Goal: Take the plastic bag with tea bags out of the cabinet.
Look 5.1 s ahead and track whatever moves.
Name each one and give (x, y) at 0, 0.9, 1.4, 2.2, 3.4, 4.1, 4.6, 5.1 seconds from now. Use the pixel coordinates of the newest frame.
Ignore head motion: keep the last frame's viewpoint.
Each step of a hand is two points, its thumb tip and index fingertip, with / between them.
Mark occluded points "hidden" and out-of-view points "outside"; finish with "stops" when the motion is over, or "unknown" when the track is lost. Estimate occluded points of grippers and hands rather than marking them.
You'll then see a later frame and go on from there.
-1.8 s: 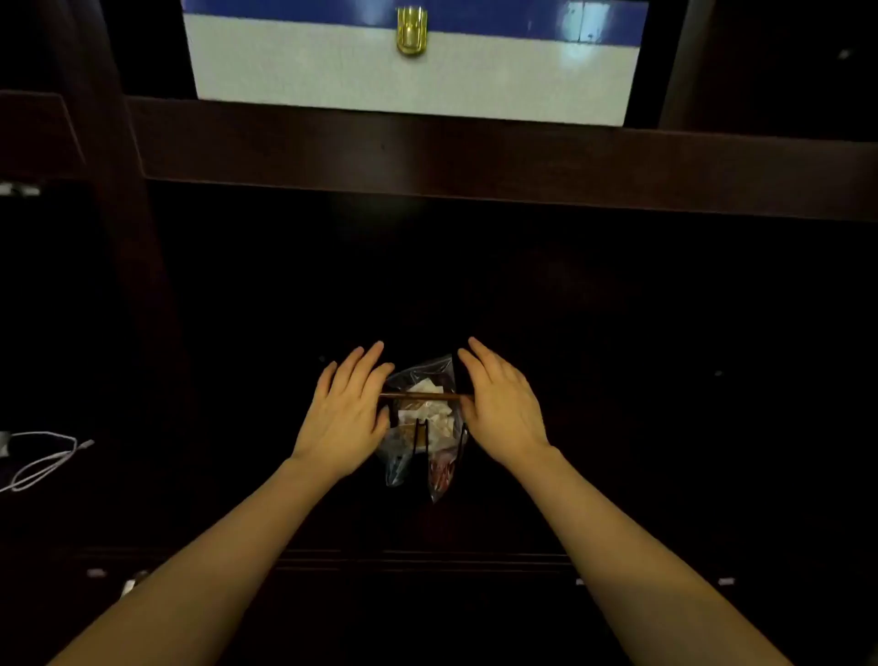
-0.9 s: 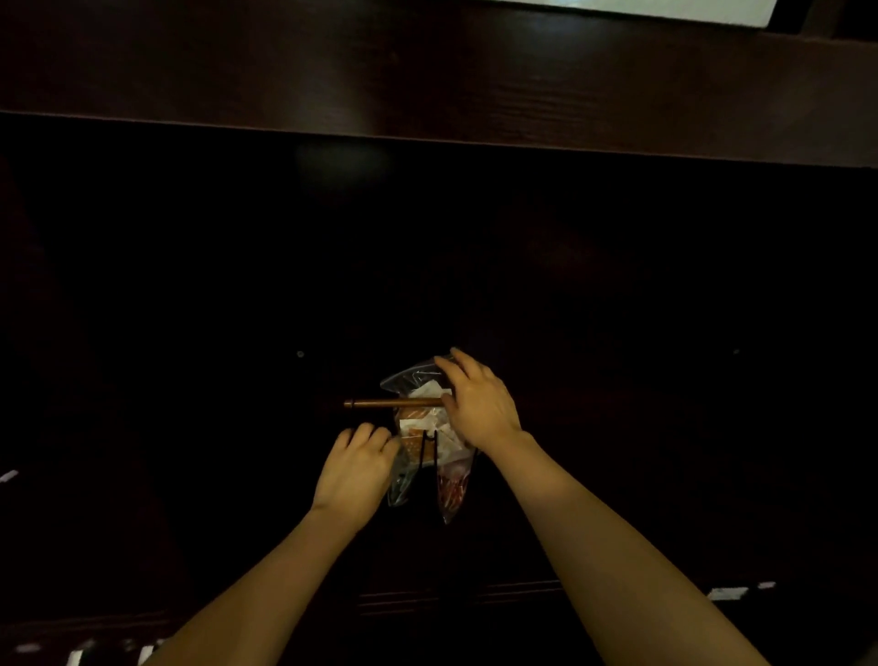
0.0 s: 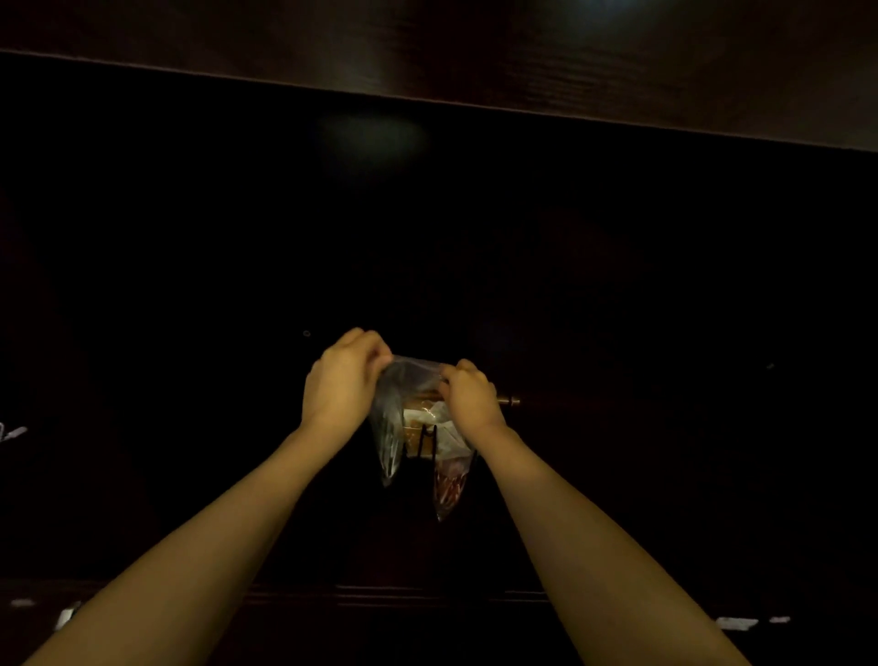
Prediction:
clear plastic bag for red tea bags: (450, 481) (450, 481) (450, 481) (450, 481) (450, 481) (450, 481) (450, 481) (455, 455)
clear plastic bag for white tea bags: (392, 419) (373, 447) (389, 520) (395, 465) (404, 452) (377, 478) (356, 509) (352, 518)
clear plastic bag of brown tea bags: (424, 419) (422, 410) (427, 394) (445, 376) (494, 342) (438, 445) (399, 467) (396, 475)
white tea bags: (390, 453) (384, 437) (360, 595) (390, 488) (396, 477) (375, 494) (350, 525) (347, 531)
left hand: (386, 355)/(384, 360) (318, 444)/(340, 457) (384, 393)/(396, 417) (401, 388)/(396, 404) (395, 378)/(395, 398) (436, 365)/(411, 390) (417, 400)/(416, 376) (411, 405)/(417, 369)
right hand: (437, 381)/(437, 383) (434, 382)/(435, 387) (440, 375)/(436, 381) (461, 350)/(460, 353) (506, 295)/(511, 289) (433, 374)/(425, 374) (473, 382)/(476, 382) (464, 391)/(460, 393)

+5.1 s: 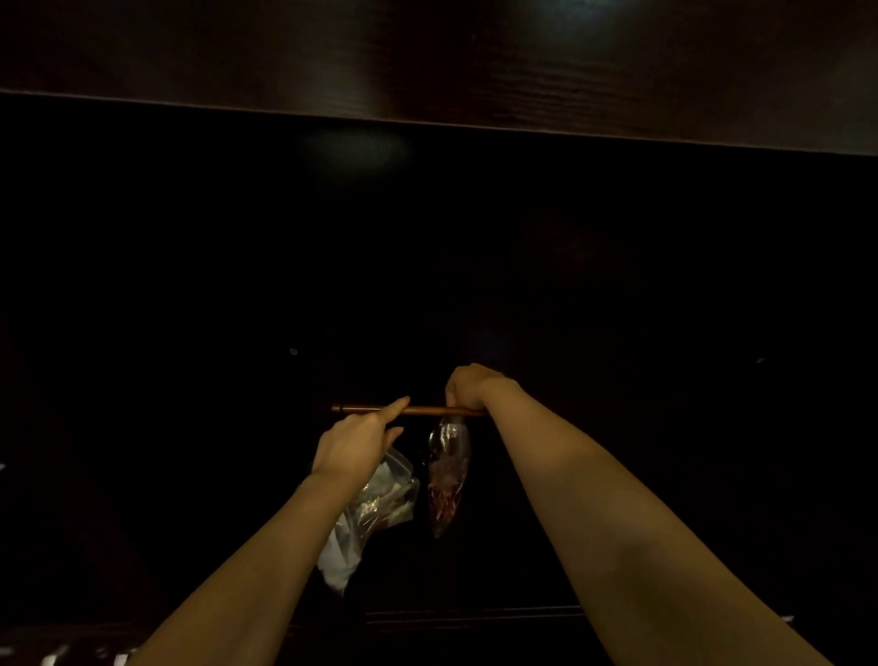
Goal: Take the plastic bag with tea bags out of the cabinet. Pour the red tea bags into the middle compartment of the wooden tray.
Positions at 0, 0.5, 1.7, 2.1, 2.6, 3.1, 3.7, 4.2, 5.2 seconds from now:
clear plastic bag for red tea bags: (447, 471) (459, 378) hidden outside outside hidden hidden hidden hidden
clear plastic bag for white tea bags: (344, 542) (344, 545) outside outside outside hidden hidden hidden hidden
clear plastic bag of brown tea bags: (388, 494) (389, 493) (440, 647) outside hidden hidden hidden hidden hidden
red tea bags: (444, 497) (447, 388) (497, 622) outside outside hidden hidden hidden hidden
white tea bags: (340, 556) (340, 555) outside outside outside hidden hidden hidden hidden
left hand: (401, 422)/(405, 385) (402, 423)/(405, 385) (473, 515)/(473, 552) (605, 639)/outside outside outside unknown
right hand: (455, 403)/(451, 405) (472, 343)/(461, 332) (527, 430)/(497, 441) (694, 651)/(666, 618) outside unknown

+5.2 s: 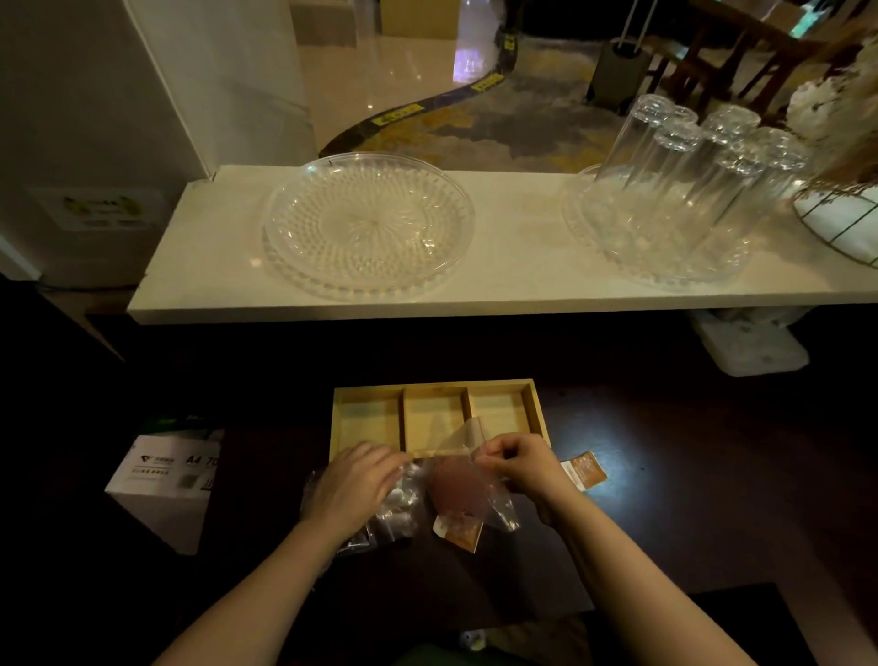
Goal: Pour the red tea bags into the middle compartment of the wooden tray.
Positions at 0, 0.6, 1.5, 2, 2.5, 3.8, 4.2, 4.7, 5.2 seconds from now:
clear plastic bag for red tea bags: (466, 481) (459, 482) (460, 491) (464, 478) (461, 488) (387, 397) (397, 395) (412, 394) (422, 392)
clear plastic bag of brown tea bags: (395, 505) (434, 517) stops
red tea bags: (457, 488) (452, 484) (457, 503) (459, 492) (455, 495) (378, 397) (392, 396) (427, 413) (446, 416)
left hand: (400, 476)/(410, 462) (434, 446)/(435, 448) (451, 455)/(450, 469) (425, 452)/(425, 472) (441, 434)/(441, 458) (325, 368)/(326, 393) (342, 360)/(335, 382) (380, 358)/(363, 380) (392, 351)/(376, 373)
right hand: (477, 461)/(474, 462) (464, 473)/(459, 468) (452, 472)/(449, 469) (506, 428)/(502, 433) (439, 485)/(433, 432) (445, 385)/(442, 366) (452, 387)/(447, 380) (461, 401)/(453, 391) (468, 402)/(462, 391)

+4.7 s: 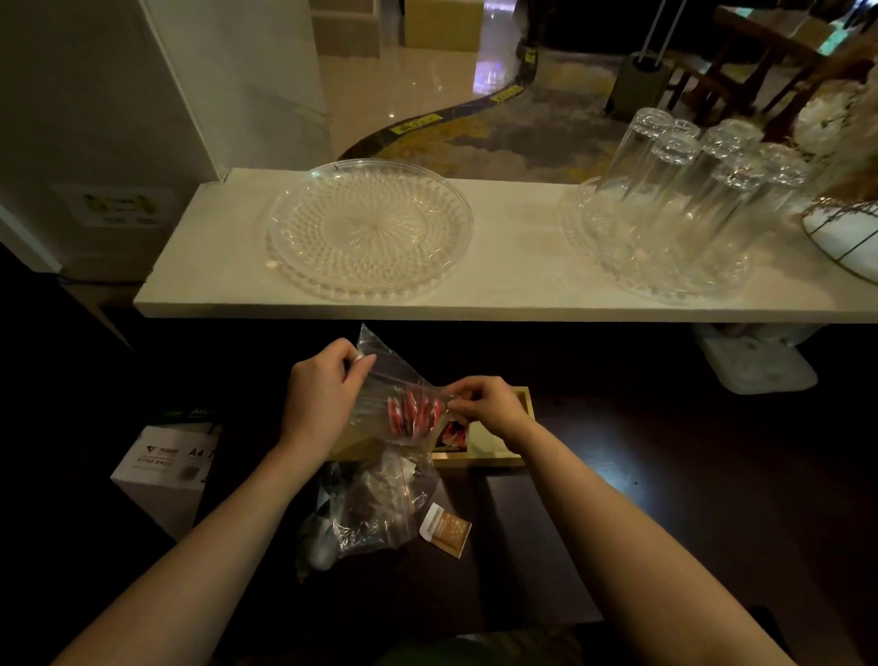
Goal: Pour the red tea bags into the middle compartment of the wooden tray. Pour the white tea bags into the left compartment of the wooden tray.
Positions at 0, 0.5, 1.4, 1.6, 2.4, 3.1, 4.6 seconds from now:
clear plastic bag for red tea bags: (398, 394) (407, 393) (410, 387) (406, 384) (587, 381) (588, 411) (588, 411)
clear plastic bag for white tea bags: (324, 527) (324, 527) (324, 527) (324, 527) (324, 527) (369, 502) (346, 499)
red tea bags: (417, 415) (437, 419) (441, 429) stops
white tea bags: (320, 544) (320, 544) (320, 544) (320, 544) (345, 527) (365, 513) (344, 522)
left hand: (369, 357)/(351, 379) (381, 351)/(363, 371) (382, 346)/(367, 366) (370, 342)/(359, 362) (423, 475)/(421, 451) (368, 474)/(352, 442) (364, 442)/(363, 454)
right hand: (452, 404)/(444, 394) (459, 406)/(453, 395) (466, 402)/(460, 395) (464, 399)/(461, 400) (621, 406)/(624, 401) (461, 448)/(455, 440) (356, 458)/(360, 443)

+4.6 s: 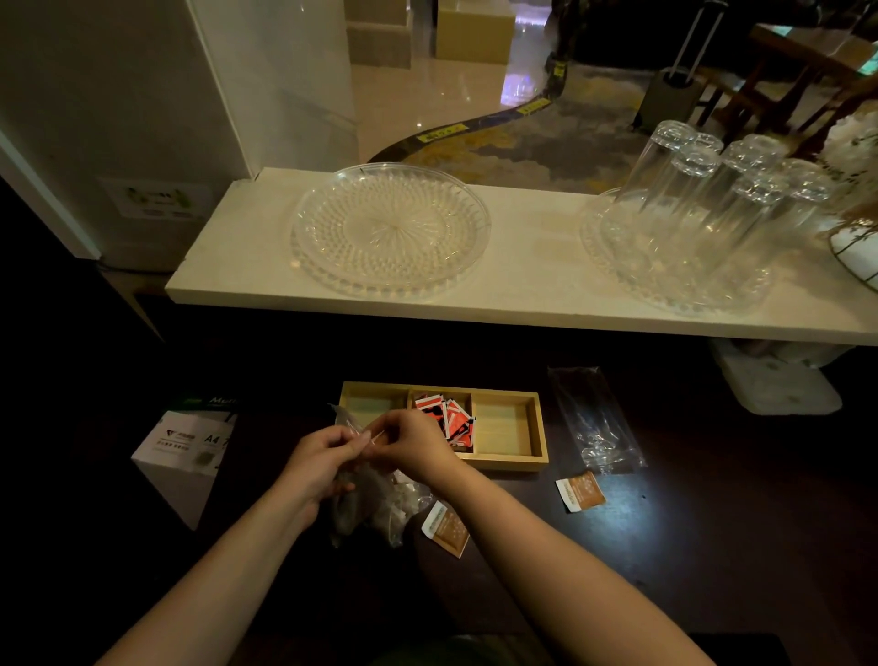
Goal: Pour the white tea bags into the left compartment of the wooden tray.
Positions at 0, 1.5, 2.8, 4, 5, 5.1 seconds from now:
clear plastic bag for white tea bags: (351, 481) (346, 469) (325, 400) (325, 379) (402, 386) (433, 376)
white tea bags: (348, 508) (340, 493) (295, 401) (364, 408) (362, 419) (362, 419)
left hand: (372, 434)/(370, 445) (327, 416)/(314, 446) (262, 387)/(275, 408) (282, 327)/(276, 356) (334, 374)/(330, 394) (347, 383)/(345, 402)
right hand: (364, 449)/(368, 435) (398, 412)/(381, 385) (395, 360)/(394, 358) (390, 389)/(391, 387) (481, 378)/(472, 372) (510, 379)/(501, 372)

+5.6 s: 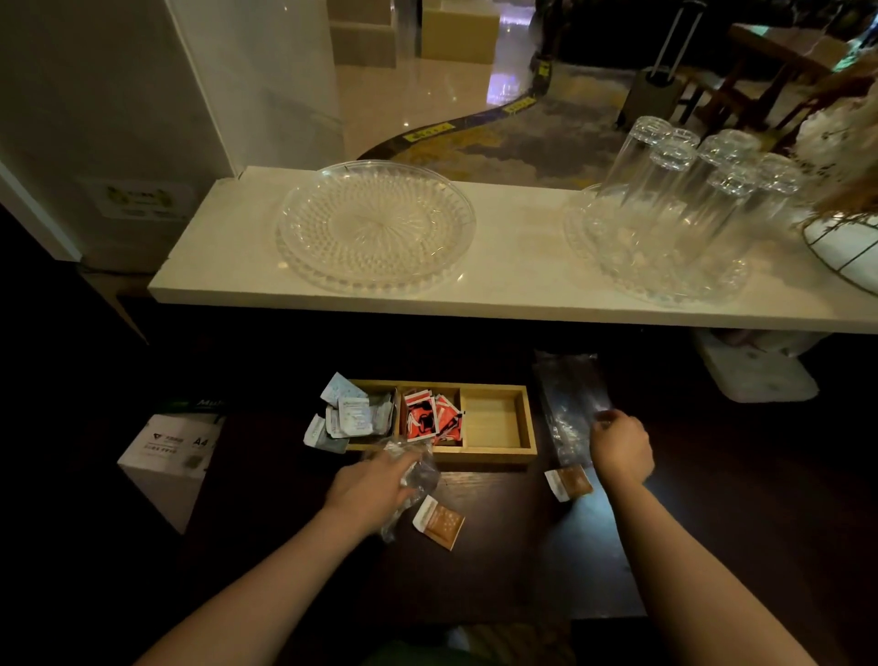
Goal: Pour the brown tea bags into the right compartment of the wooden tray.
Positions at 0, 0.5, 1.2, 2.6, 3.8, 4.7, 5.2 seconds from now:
clear plastic bag of brown tea bags: (407, 481) (395, 494) (381, 504) (396, 512) (386, 504) (401, 404) (449, 394)
left hand: (418, 483)/(420, 447) (391, 503)/(393, 484) (370, 496)/(376, 492) (389, 473)/(398, 489) (347, 439)/(351, 460) (343, 376)/(344, 390) (392, 346)/(390, 366)
right hand: (604, 426)/(596, 418) (578, 418)/(594, 400) (386, 465)/(386, 469) (394, 477)/(392, 484) (366, 457)/(374, 456) (485, 377)/(484, 376) (506, 389)/(504, 386)

